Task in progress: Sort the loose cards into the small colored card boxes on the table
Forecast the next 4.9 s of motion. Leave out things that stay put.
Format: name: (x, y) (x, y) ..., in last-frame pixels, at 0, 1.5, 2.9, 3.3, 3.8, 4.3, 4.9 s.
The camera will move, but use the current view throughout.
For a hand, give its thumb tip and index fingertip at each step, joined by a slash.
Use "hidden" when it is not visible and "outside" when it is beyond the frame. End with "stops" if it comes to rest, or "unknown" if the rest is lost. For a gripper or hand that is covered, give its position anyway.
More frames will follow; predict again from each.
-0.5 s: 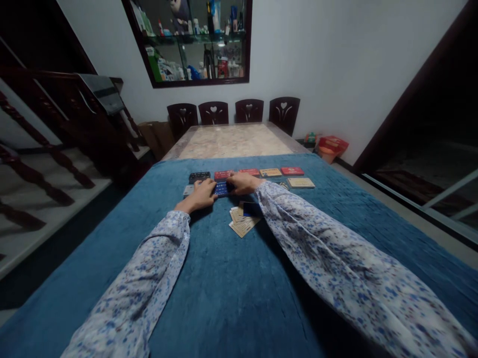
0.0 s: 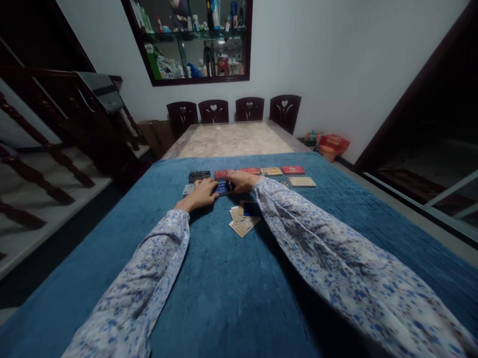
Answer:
left hand: (217, 194)/(220, 189) (213, 195)/(220, 189) (247, 213)/(252, 207) (248, 217)/(251, 210) (248, 212)/(252, 211) (245, 204)/(253, 201) (241, 209)/(253, 197)
right hand: (232, 192)/(227, 187) (234, 194)/(222, 185) (264, 217)/(262, 207) (264, 217)/(263, 211) (265, 212)/(267, 214) (269, 204)/(262, 202) (271, 210)/(258, 196)

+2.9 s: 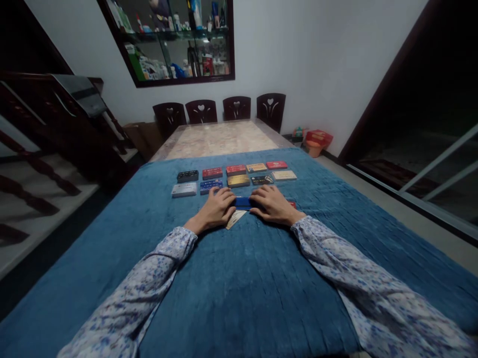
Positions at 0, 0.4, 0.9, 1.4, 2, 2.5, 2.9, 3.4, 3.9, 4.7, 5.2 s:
dark blue card stack: (242, 203) (242, 204) (243, 203) (242, 201) (241, 199) (240, 199) (241, 200) (241, 200) (240, 201) (228, 197) (215, 188)
left hand: (234, 208)/(238, 202) (235, 211)/(238, 205) (234, 207)/(238, 206) (230, 200)/(239, 196) (229, 205)/(238, 193) (231, 206)/(238, 192) (233, 208)/(239, 191) (235, 209)/(238, 192) (234, 209)/(237, 197) (221, 204)/(225, 190) (208, 196)/(212, 184)
right hand: (250, 210)/(248, 202) (250, 211)/(249, 206) (250, 206)/(252, 207) (253, 198)/(247, 197) (256, 204)/(243, 192) (255, 204)/(241, 190) (256, 206)/(241, 189) (254, 206)/(242, 192) (254, 207)/(242, 197) (242, 203)/(231, 196) (228, 194)/(221, 188)

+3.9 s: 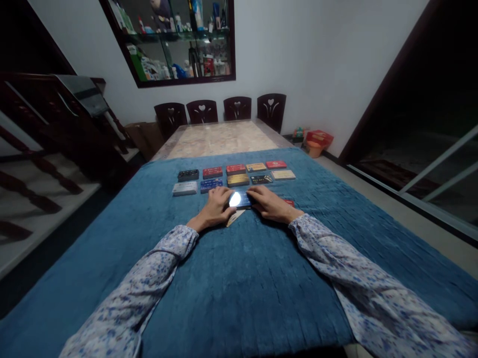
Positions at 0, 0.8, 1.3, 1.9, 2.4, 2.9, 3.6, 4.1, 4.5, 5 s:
dark blue card stack: (240, 200) (227, 196) (213, 187) (207, 183) (206, 184) (208, 183) (208, 183) (208, 182) (211, 182) (214, 181)
left hand: (234, 208)/(236, 195) (221, 202)/(225, 189) (208, 195)/(212, 182) (202, 191)/(208, 184) (202, 192)/(207, 190) (204, 191)/(209, 187) (203, 193)/(210, 186) (203, 193)/(209, 188) (204, 191)/(208, 186) (211, 183)/(214, 184)
right hand: (254, 205)/(242, 196) (242, 202)/(231, 195) (228, 193)/(221, 187) (223, 187)/(217, 184) (224, 188)/(217, 185) (222, 189)/(214, 185) (220, 190)/(212, 183) (218, 190)/(211, 182) (223, 184)/(214, 179) (238, 172)/(239, 176)

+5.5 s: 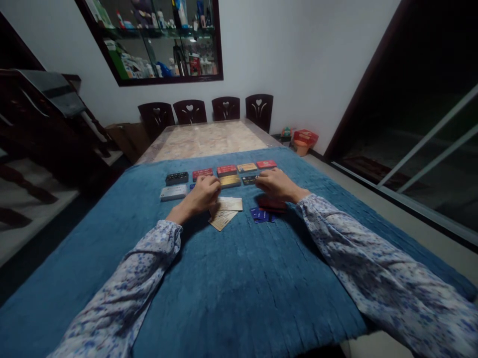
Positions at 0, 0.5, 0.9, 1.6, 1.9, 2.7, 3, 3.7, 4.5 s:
red card stack: (272, 204) (268, 204) (270, 204) (270, 203) (269, 201) (268, 194) (267, 193) (268, 194) (263, 194)
left hand: (217, 190)/(220, 194) (249, 205)/(250, 207) (264, 208)/(267, 209) (262, 208)/(266, 209) (260, 204)/(266, 206) (254, 196)/(263, 194) (253, 195)/(263, 188) (256, 199)/(265, 190) (251, 201)/(259, 189)
right hand: (257, 184)/(258, 189) (273, 200)/(272, 200) (272, 209)/(272, 205) (276, 210)/(273, 208) (277, 204)/(273, 205) (280, 193)/(271, 189) (279, 193)/(271, 189) (276, 198)/(266, 188) (272, 200)/(262, 185)

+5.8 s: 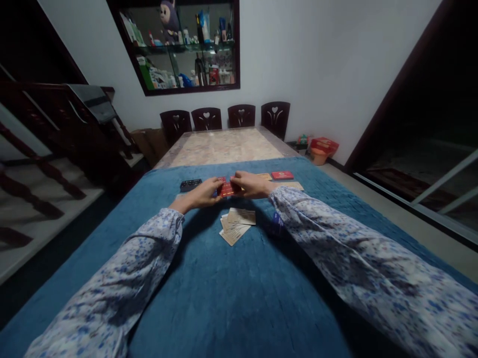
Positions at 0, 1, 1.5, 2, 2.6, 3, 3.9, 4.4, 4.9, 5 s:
red card stack: (227, 189) (214, 180) stops
left hand: (221, 197)/(227, 191) (207, 187)/(211, 186) (207, 190)/(211, 186) (208, 190)/(215, 184) (206, 190)/(213, 180) (212, 186)/(218, 179) (252, 211)/(258, 209) (267, 230)/(273, 236) (275, 238)/(268, 233) (276, 237)/(269, 231)
right hand: (238, 194)/(235, 190) (224, 185)/(220, 181) (225, 186)/(218, 182) (223, 186)/(218, 180) (225, 186)/(216, 176) (226, 176)/(222, 175) (267, 198)/(265, 201) (284, 218)/(271, 219) (284, 227)/(276, 221) (284, 228)/(277, 221)

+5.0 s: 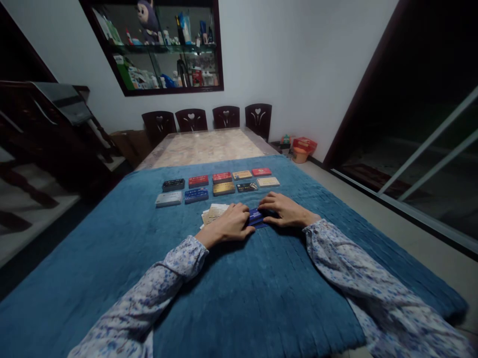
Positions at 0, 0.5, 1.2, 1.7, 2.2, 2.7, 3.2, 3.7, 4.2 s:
dark blue card stack: (256, 217) (256, 214) (253, 203) (251, 203) (252, 202) (251, 201) (250, 200) (236, 199) (212, 194)
left hand: (254, 229)/(249, 224) (250, 222)/(251, 225) (243, 205)/(246, 211) (241, 205)/(250, 199) (238, 211)/(252, 198) (240, 209)/(252, 194) (240, 209)/(251, 195) (226, 208)/(234, 196) (202, 203)/(209, 193)
right hand: (262, 220)/(256, 214) (262, 216)/(258, 215) (264, 201)/(255, 199) (262, 206)/(251, 196) (263, 206)/(250, 194) (263, 206)/(249, 191) (257, 207)/(248, 190) (245, 205)/(235, 192) (223, 199)/(215, 190)

